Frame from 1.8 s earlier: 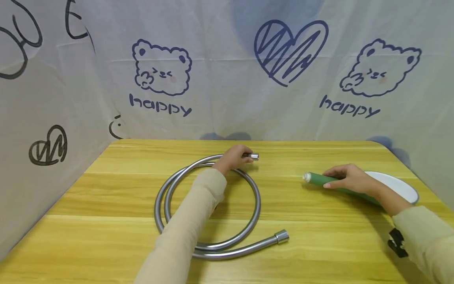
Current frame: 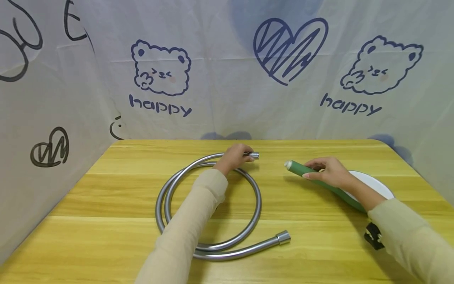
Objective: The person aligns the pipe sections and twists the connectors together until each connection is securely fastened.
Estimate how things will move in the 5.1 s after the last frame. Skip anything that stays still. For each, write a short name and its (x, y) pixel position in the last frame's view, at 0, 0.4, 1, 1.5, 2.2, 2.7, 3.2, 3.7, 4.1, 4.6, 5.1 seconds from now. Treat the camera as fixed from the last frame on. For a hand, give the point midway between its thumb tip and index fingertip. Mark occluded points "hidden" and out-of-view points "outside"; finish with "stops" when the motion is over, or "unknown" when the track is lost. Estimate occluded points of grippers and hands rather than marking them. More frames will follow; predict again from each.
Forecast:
green and white shower head: (341, 186) (333, 184) (324, 182) (317, 178) (316, 178) stops
right hand: (298, 169) (291, 168) (282, 166) (275, 165) (273, 166) stops

